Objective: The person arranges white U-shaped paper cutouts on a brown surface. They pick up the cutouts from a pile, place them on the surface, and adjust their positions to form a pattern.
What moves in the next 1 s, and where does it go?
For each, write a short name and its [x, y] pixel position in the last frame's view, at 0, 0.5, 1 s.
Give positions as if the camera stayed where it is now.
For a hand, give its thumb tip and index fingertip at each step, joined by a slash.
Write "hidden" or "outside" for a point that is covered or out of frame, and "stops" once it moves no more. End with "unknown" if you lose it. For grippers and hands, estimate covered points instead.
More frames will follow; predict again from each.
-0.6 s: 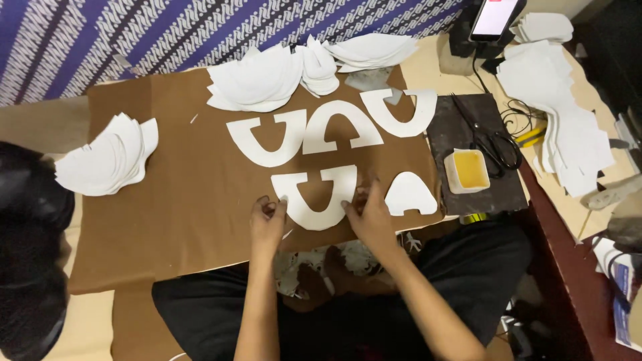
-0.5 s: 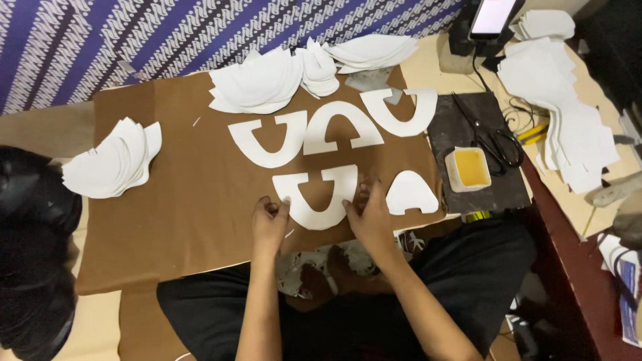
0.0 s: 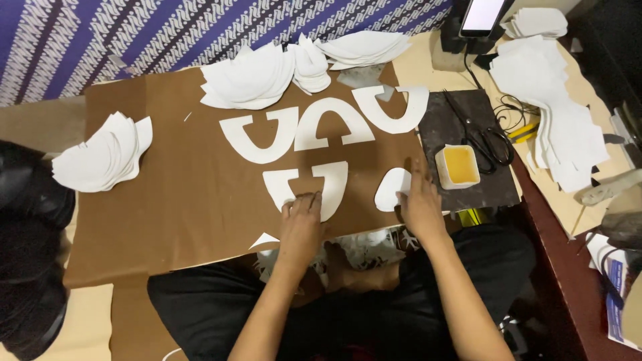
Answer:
small rounded white notched cutout: [397, 190] [395, 189] [370, 206]
left hand: [326, 226]/[319, 195] [321, 229]/[319, 206] [363, 227]/[360, 215]
right hand: [396, 194]/[415, 159] [392, 194]/[414, 160] [373, 209]/[403, 196]

